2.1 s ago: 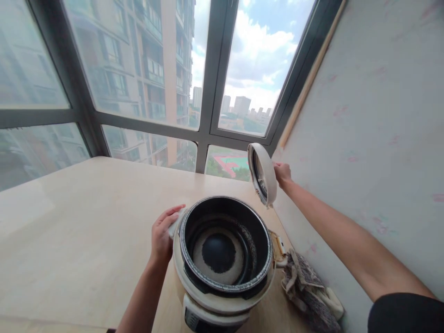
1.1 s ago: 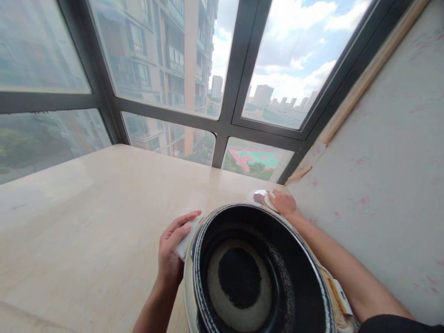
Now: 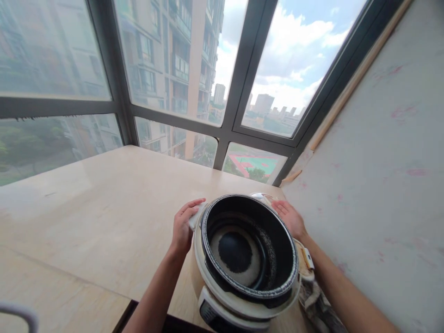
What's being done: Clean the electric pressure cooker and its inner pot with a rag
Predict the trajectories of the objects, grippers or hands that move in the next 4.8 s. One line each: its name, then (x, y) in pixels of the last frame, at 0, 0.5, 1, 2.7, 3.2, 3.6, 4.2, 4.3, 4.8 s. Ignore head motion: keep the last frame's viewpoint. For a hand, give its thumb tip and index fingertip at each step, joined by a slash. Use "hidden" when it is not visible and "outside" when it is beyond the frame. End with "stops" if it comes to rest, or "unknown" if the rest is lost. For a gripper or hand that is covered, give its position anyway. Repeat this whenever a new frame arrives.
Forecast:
electric pressure cooker body: (244, 268) (228, 278) (194, 255) (188, 243) stops
black-lined inner pot: (248, 246) (231, 245) (198, 218) (195, 208) (369, 260) (322, 283) (286, 278) (285, 277) (281, 273)
left hand: (199, 208)/(203, 203) (180, 214)/(178, 211) (156, 197)/(151, 194) (151, 187)/(154, 163) (339, 293)/(280, 200) (295, 295)/(269, 242) (263, 284)/(246, 247) (262, 284)/(246, 247) (255, 277)/(242, 244)
right hand: (282, 202)/(275, 203) (284, 223)/(276, 223) (250, 205)/(245, 205) (243, 184)/(233, 183) (407, 261)/(402, 224) (364, 295)/(353, 264) (317, 282)/(313, 258) (316, 282)/(311, 259) (315, 277)/(306, 257)

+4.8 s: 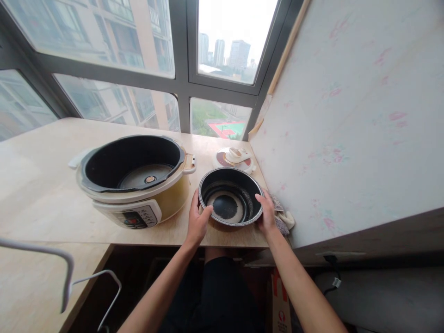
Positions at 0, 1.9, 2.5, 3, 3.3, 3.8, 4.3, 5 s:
gray-purple rag: (282, 218) (227, 207) (212, 192) (237, 183) (268, 199) (246, 220) (233, 203) (238, 217)
right hand: (256, 194)/(254, 185) (220, 200)/(213, 181) (203, 187)/(201, 170) (234, 180)/(230, 165) (258, 192)/(251, 175) (240, 219)/(221, 201) (219, 201)/(213, 192) (222, 222)/(215, 216)

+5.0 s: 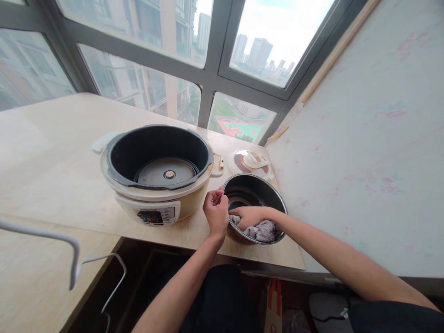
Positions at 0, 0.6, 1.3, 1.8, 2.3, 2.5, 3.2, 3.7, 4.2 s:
gray-purple rag: (258, 229) (255, 210) (242, 219) (260, 216) (250, 221) (242, 214) (243, 208) (257, 197) (278, 220)
left hand: (225, 196)/(222, 194) (225, 196)/(223, 193) (224, 197)/(222, 193) (224, 196)/(223, 191) (224, 196)/(223, 192) (224, 196)/(223, 192) (225, 196)/(223, 193) (228, 198)/(224, 181) (227, 197)/(229, 184)
right hand: (239, 231)/(229, 223) (241, 199)/(236, 194) (227, 209)/(225, 202) (249, 207)/(247, 201) (228, 217)/(225, 214) (228, 200)/(227, 195) (233, 193)/(237, 183) (247, 184)/(247, 175) (269, 208)/(267, 202)

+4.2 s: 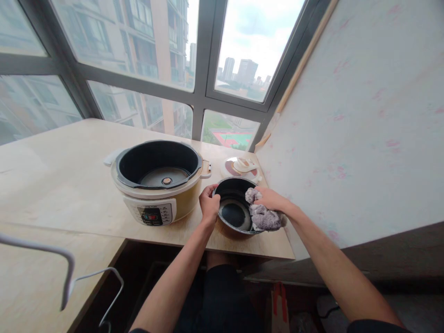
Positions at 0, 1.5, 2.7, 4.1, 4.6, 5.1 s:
black-lined inner pot: (240, 207) (240, 208) (234, 204) (234, 207) (236, 209) (239, 220)
gray-purple rag: (264, 214) (255, 199) (242, 206) hidden (233, 201) (248, 204)
right hand: (255, 203)/(253, 199) (248, 190)/(246, 180) (242, 212)/(232, 208) unknown

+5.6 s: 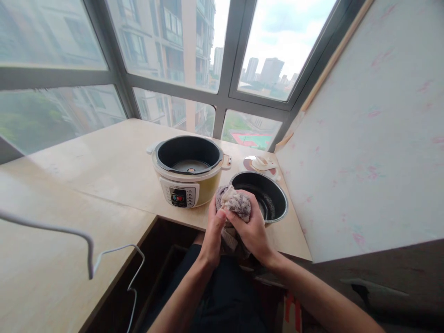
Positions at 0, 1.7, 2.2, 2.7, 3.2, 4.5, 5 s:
black-lined inner pot: (260, 198) hidden (268, 209) (266, 207) hidden (264, 205) (266, 210)
gray-purple rag: (234, 206) (227, 215) stops

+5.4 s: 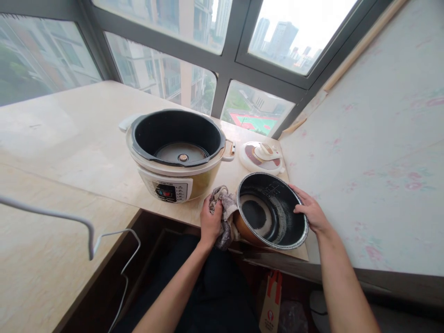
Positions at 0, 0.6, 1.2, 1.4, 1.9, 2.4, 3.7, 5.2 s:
black-lined inner pot: (271, 212) (270, 208) (271, 212) (273, 214) (274, 212) (272, 211) (274, 202) (288, 215)
gray-purple rag: (225, 214) (225, 213) (225, 214) (226, 214) (227, 215) (227, 214) (241, 225) (185, 199)
left hand: (218, 201)/(214, 194) (217, 201)/(214, 195) (218, 201)/(215, 194) (218, 201)/(216, 194) (218, 202)/(216, 195) (220, 203)/(216, 195) (234, 213)/(229, 203) (164, 190)/(146, 167)
right hand: (293, 207)/(287, 185) (286, 225)/(299, 213) (296, 219)/(292, 196) (294, 207)/(284, 187) (296, 200)/(309, 188) (286, 228)/(303, 213) (305, 189)/(295, 188) (219, 250)/(207, 211)

